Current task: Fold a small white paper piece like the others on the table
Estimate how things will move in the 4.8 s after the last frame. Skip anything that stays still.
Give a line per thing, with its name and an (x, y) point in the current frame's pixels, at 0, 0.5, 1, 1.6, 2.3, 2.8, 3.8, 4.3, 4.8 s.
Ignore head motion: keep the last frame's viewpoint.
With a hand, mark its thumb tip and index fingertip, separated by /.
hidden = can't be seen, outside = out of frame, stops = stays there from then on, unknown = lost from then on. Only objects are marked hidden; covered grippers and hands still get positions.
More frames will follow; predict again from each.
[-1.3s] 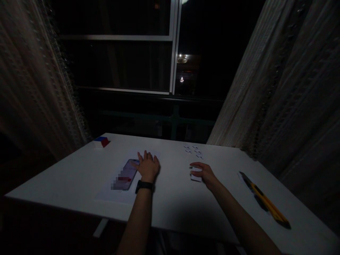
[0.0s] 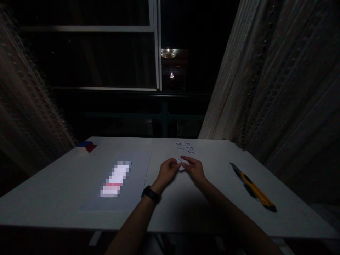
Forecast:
small white folded paper: (181, 166) (180, 170) (181, 172) (181, 171) (180, 170) (180, 169) (182, 173) stops
left hand: (180, 164)/(179, 166) (178, 164)/(179, 161) (180, 167)/(181, 163) (181, 167)/(182, 163) (184, 170)/(181, 164) (183, 169)/(180, 163) (181, 166)/(182, 168) (181, 165)/(183, 167) (181, 168)/(184, 169)
right hand: (182, 164)/(181, 158) (181, 163)/(182, 164) (183, 164)/(183, 166) (183, 163)/(183, 165) (181, 164)/(182, 166) (180, 166)/(182, 165) (179, 174)/(185, 167) (179, 173)/(182, 165) (181, 173)/(182, 162)

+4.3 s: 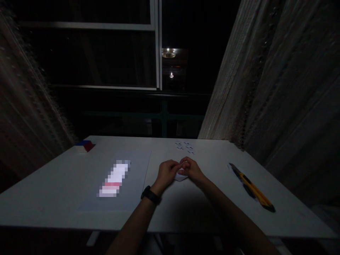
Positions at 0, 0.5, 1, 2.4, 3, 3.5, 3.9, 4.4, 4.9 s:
small white folded paper: (181, 175) (182, 175) (182, 178) (181, 177) (177, 166) (179, 167) (181, 171) (183, 171) (178, 164)
left hand: (181, 165)/(182, 167) (180, 169)/(184, 169) (180, 170)/(183, 171) (181, 171)/(186, 169) (174, 160)/(174, 160) (176, 163)/(175, 163) (180, 167)/(178, 167) (181, 167)/(180, 168) (177, 163)/(175, 160)

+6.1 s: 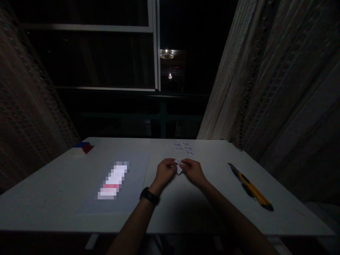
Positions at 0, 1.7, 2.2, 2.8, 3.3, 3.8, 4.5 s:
left hand: (175, 167)/(177, 166) (177, 161)/(176, 156) (180, 164)/(174, 155) (176, 160)/(175, 161) (174, 160)/(173, 160) (175, 161)/(172, 160) (178, 164)/(178, 160)
right hand: (181, 165)/(180, 164) (182, 161)/(182, 160) (181, 162)/(182, 162) (180, 165)/(179, 163) (179, 174)/(177, 167) (178, 172)/(177, 167) (180, 164)/(180, 164)

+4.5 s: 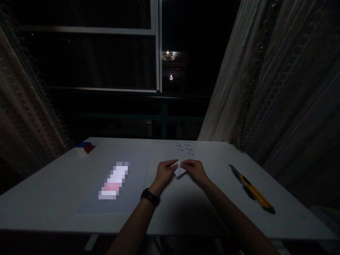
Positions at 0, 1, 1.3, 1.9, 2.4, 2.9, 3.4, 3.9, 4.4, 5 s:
small white folded paper: (180, 170) (180, 175) (181, 175) (183, 175) (182, 177) (182, 176) (182, 176) (185, 176) (184, 176) (181, 178)
left hand: (179, 166)/(178, 161) (179, 165)/(180, 165) (179, 165)/(181, 167) (181, 169)/(185, 169) (181, 168)/(183, 171) (180, 168)/(181, 172) (180, 167)/(181, 171) (183, 169)/(185, 169) (181, 167)/(181, 172) (181, 169)/(180, 175)
right hand: (181, 166)/(181, 165) (180, 167)/(182, 165) (180, 169)/(181, 164) (180, 171)/(182, 164) (181, 174)/(182, 167) stops

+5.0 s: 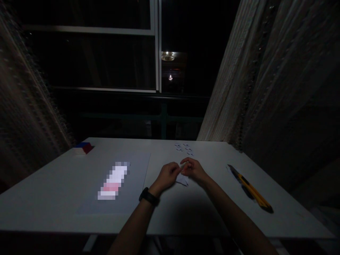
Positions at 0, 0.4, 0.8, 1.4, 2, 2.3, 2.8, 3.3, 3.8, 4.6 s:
small white folded paper: (182, 178) (183, 177) (183, 173) (180, 168) (181, 169) (182, 171) (181, 171) (181, 171) (180, 171) (183, 168)
left hand: (182, 169)/(180, 175) (181, 168)/(179, 174) (179, 164)/(177, 171) (176, 161)/(175, 169) (176, 162)/(176, 171) (179, 165)/(178, 173) (179, 165)/(178, 173) (178, 164)/(177, 172) stops
right hand: (182, 174)/(182, 166) (182, 174)/(181, 165) (181, 173)/(181, 161) (181, 174)/(178, 166) (180, 174)/(179, 165) (181, 175)/(179, 170) (180, 176)/(178, 172) (179, 172)/(177, 172) (178, 171)/(178, 171) (180, 165)/(181, 166)

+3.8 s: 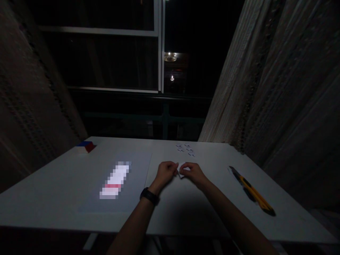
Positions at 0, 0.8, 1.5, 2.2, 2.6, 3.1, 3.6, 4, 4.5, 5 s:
small white folded paper: (182, 171) (184, 169) (186, 167) (188, 164) (189, 165) (190, 167) (189, 170) (183, 167) (177, 167) (177, 166)
left hand: (178, 164)/(178, 172) (180, 162)/(180, 171) (181, 160)/(181, 167) (183, 162)/(184, 167) (184, 164)/(186, 168) (189, 166)/(186, 171) (188, 166)/(183, 174) (181, 162)/(177, 170) (179, 164)/(174, 170) (179, 164)/(176, 169)
right hand: (180, 172)/(180, 171) (181, 166)/(183, 167) (183, 166)/(184, 163) (185, 166)/(190, 156) (185, 170)/(187, 155) (186, 171)/(188, 159) (188, 174)/(184, 161) (187, 165)/(185, 158) (181, 168)/(180, 164) (182, 167)/(180, 164)

